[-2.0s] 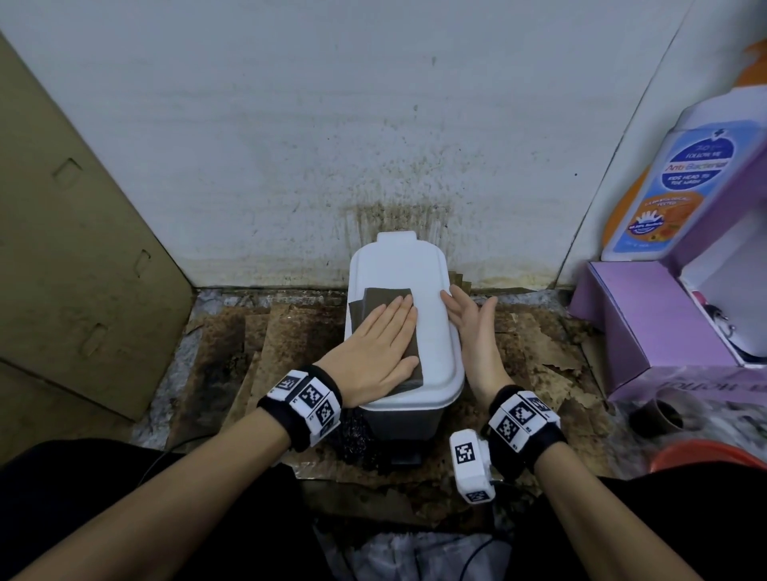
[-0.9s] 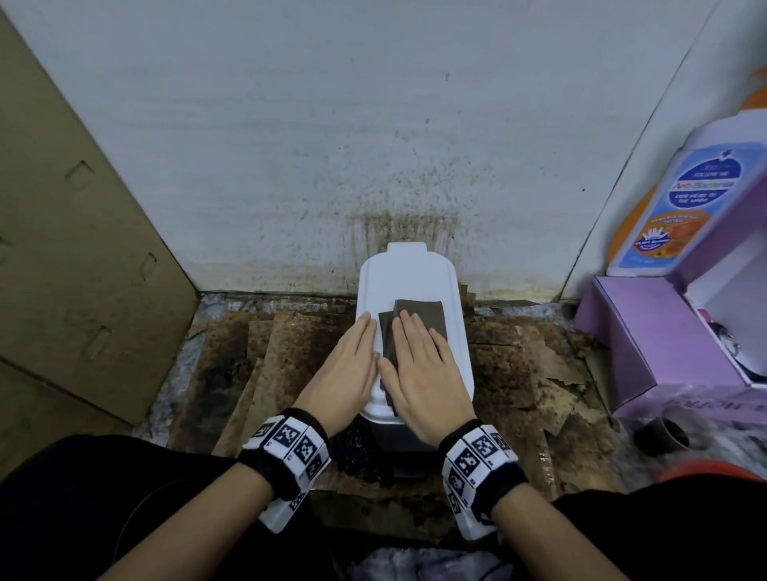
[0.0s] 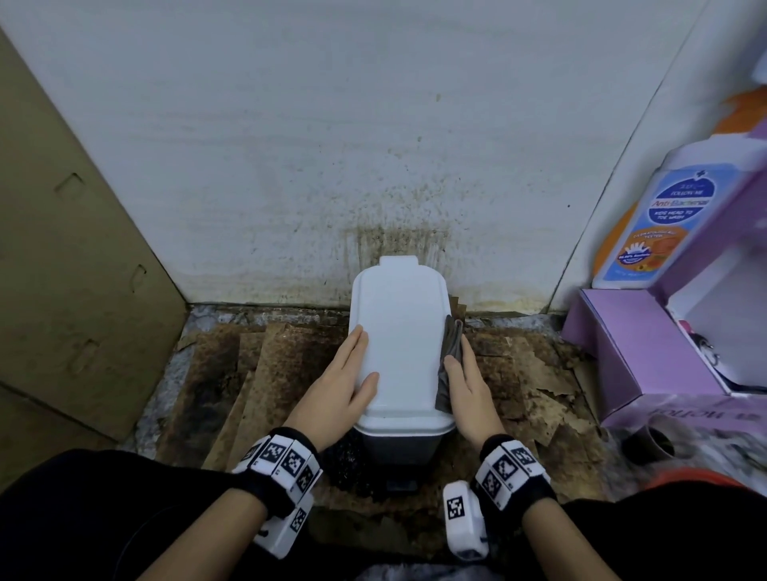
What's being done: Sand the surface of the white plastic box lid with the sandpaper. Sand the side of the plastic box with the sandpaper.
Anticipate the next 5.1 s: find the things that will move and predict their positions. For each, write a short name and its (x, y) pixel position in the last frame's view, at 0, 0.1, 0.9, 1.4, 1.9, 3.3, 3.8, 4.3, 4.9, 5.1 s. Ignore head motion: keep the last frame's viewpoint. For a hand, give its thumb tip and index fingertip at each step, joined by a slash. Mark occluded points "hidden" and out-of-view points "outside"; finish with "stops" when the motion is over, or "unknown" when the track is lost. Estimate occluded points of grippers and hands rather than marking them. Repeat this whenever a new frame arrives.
white plastic box with lid: (401, 357) (401, 357) (381, 352) (352, 354) (348, 354) (336, 353) (335, 354) (336, 356) (340, 353) (342, 354)
folded dark sandpaper: (449, 359) (450, 361) (432, 359) (404, 371) (368, 356) (375, 373) (403, 393) (350, 359) (405, 393) (412, 401)
left hand: (377, 373)/(366, 329) (377, 373)/(365, 328) (378, 351)/(357, 322) (361, 346)/(348, 313) (344, 339)/(323, 304) (316, 341)/(302, 309) (310, 344)/(297, 311) (309, 343)/(295, 311) (324, 343)/(308, 309) (328, 342)/(311, 307)
right hand: (448, 354)/(460, 329) (453, 351)/(459, 329) (427, 357)/(426, 336) (404, 361)/(383, 361) (372, 354)/(370, 334) (379, 392)/(382, 366) (402, 399)/(409, 385) (347, 379)/(351, 351) (404, 405)/(408, 384) (410, 408)/(417, 394)

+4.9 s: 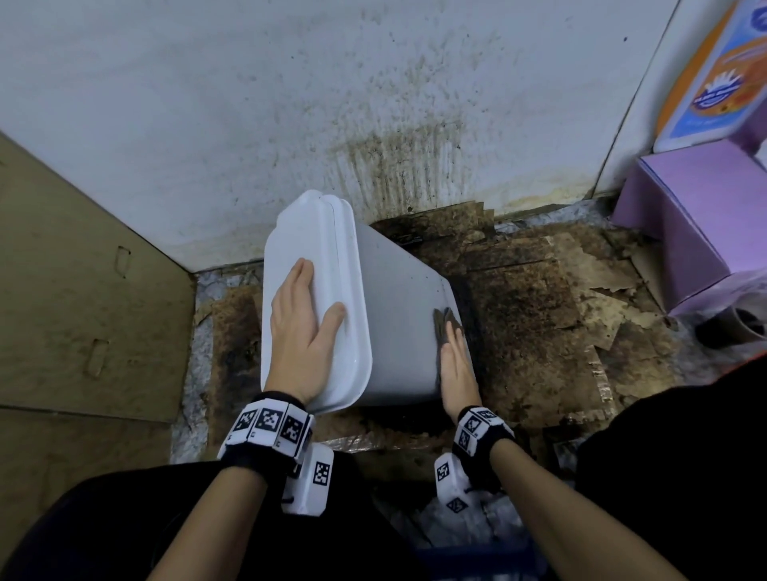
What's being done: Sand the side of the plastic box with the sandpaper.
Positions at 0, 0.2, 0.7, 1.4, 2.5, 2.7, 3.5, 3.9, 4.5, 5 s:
folded dark sandpaper: (443, 329) (452, 334) (404, 320) (439, 324) (372, 249) (396, 263) (408, 271) (385, 264) (435, 305) (389, 298)
left hand: (336, 304)/(308, 264) (341, 302)/(311, 261) (337, 303)/(310, 263) (337, 303)/(310, 262) (328, 304)/(302, 262) (320, 305)/(298, 264) (326, 303)/(303, 260) (333, 303)/(309, 259) (330, 306)/(307, 261) (337, 303)/(310, 260)
right hand: (445, 343)/(445, 319) (452, 343)/(457, 325) (397, 334)/(403, 304) (442, 339)/(443, 315) (369, 272)/(370, 242) (394, 280)/(397, 256) (404, 294)/(405, 273) (380, 292)/(385, 260) (434, 331)/(437, 306) (388, 327)/(384, 290)

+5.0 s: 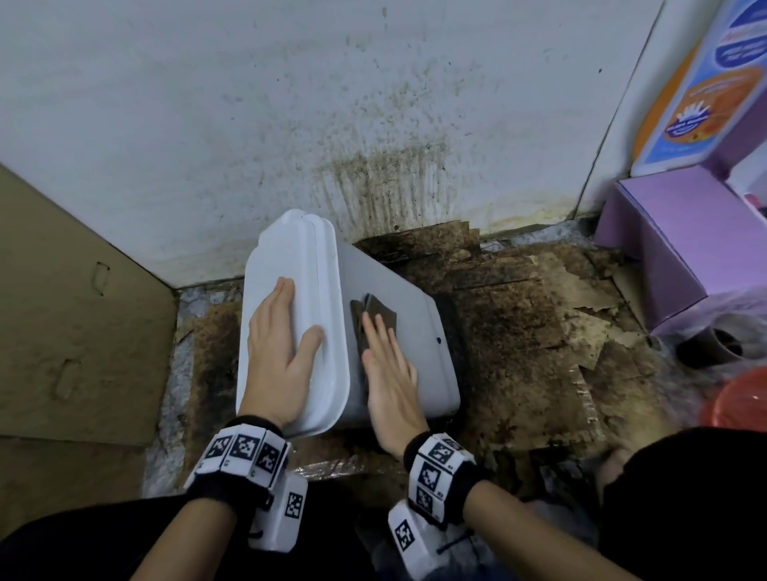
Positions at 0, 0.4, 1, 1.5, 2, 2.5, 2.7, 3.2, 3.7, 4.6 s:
folded dark sandpaper: (370, 320) (401, 334) (422, 341) (379, 327) (375, 324) (339, 265) (337, 243) (343, 324) (330, 252) (400, 337)
left hand: (315, 326)/(290, 281) (309, 329)/(286, 284) (317, 326)/(292, 280) (324, 323)/(298, 278) (318, 322)/(292, 276) (314, 312)/(303, 271) (315, 312)/(304, 272) (308, 315)/(300, 275) (305, 314)/(295, 275) (300, 318)/(292, 279)
right hand: (368, 350)/(366, 312) (407, 367)/(409, 333) (413, 359)/(425, 339) (382, 348)/(380, 321) (376, 323)/(372, 300) (342, 276)/(347, 245) (337, 248)/(348, 221) (349, 350)/(353, 307) (331, 262)/(343, 231) (403, 361)/(404, 330)

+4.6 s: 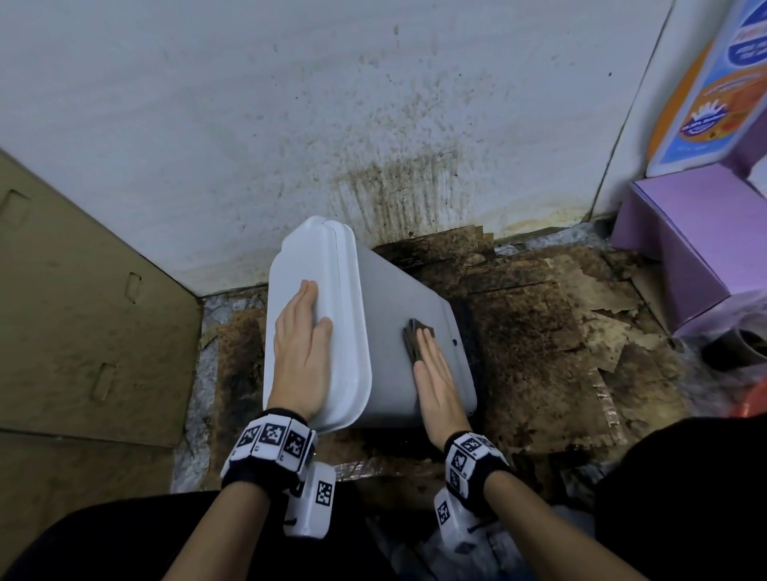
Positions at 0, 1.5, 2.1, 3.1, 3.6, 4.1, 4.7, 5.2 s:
white plastic box with lid: (362, 331) (370, 328) (371, 330) (425, 324) (431, 326) (427, 335) (423, 329) (422, 328)
folded dark sandpaper: (416, 339) (414, 323) (405, 311) (484, 288) (501, 320) (493, 293) (487, 212) (490, 213)
left hand: (320, 321)/(312, 284) (345, 312)/(332, 276) (348, 298)/(350, 263) (390, 328)/(372, 322) (382, 320)/(380, 294) (383, 326)/(348, 300) (387, 352)/(346, 359) (381, 357)/(349, 358)
right hand: (419, 362)/(420, 332) (422, 323)/(405, 317) (415, 310)/(415, 276) (492, 300)/(492, 270) (499, 341)/(515, 307) (489, 304)/(517, 274) (494, 215)/(486, 198) (503, 218)/(487, 205)

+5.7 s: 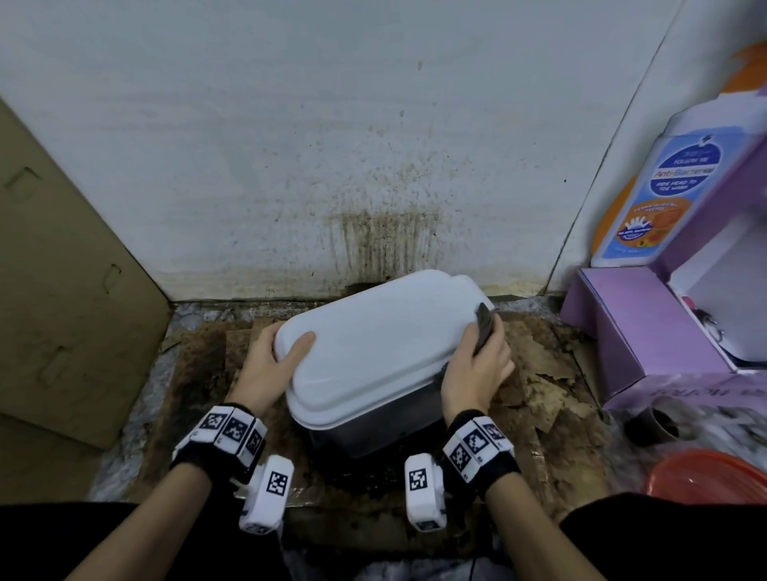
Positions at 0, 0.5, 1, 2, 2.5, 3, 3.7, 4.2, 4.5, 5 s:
white plastic box with lid: (383, 362) (384, 362) (384, 360) (384, 363) (346, 359) (311, 356) (303, 354) stops
folded dark sandpaper: (483, 326) (497, 325) (493, 305) (504, 337) (444, 325) (406, 328) (324, 298) (341, 320) (384, 340) (322, 314)
left hand: (311, 332)/(292, 319) (301, 335)/(286, 355) (316, 337)/(289, 328) (326, 298)/(315, 290) (426, 294)/(378, 264) (364, 296)/(327, 270) (301, 286)/(272, 257) (290, 283)/(261, 255) (293, 288)/(263, 258) (287, 290)/(260, 260)
right hand: (477, 326)/(497, 315) (503, 317)/(514, 306) (497, 301)/(496, 292) (506, 336)/(516, 331) (449, 317)/(447, 301) (424, 308)/(433, 303) (327, 316)/(330, 285) (350, 332)/(355, 304) (387, 353)/(394, 330) (333, 335)/(339, 300)

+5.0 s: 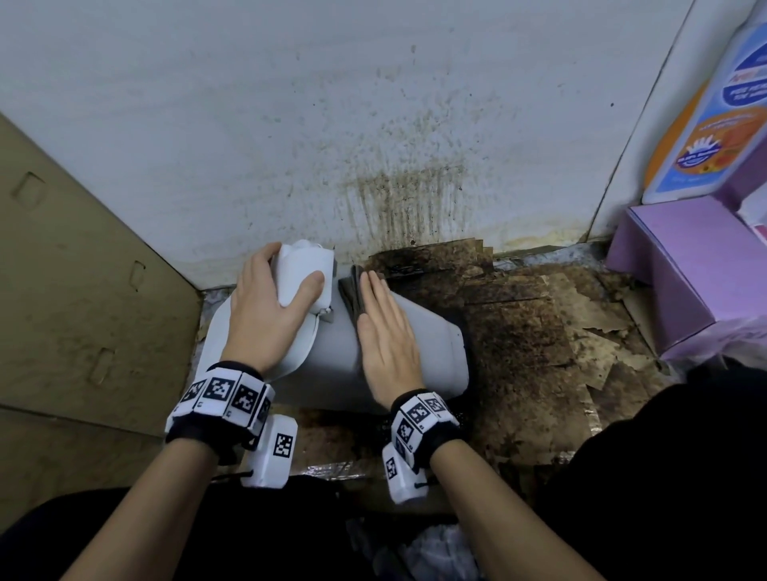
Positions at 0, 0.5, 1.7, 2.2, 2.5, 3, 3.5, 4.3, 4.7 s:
folded dark sandpaper: (352, 295) (441, 325) (434, 325) (400, 300) (355, 284) (376, 298) (435, 322) (365, 297) (443, 328)
right hand: (367, 316)/(368, 277) (444, 338)/(449, 315) (441, 335)/(444, 314) (404, 306)/(412, 288) (358, 294)/(354, 270) (382, 309)/(385, 278) (437, 325)/(446, 308) (377, 307)/(377, 275) (448, 337)/(453, 318)

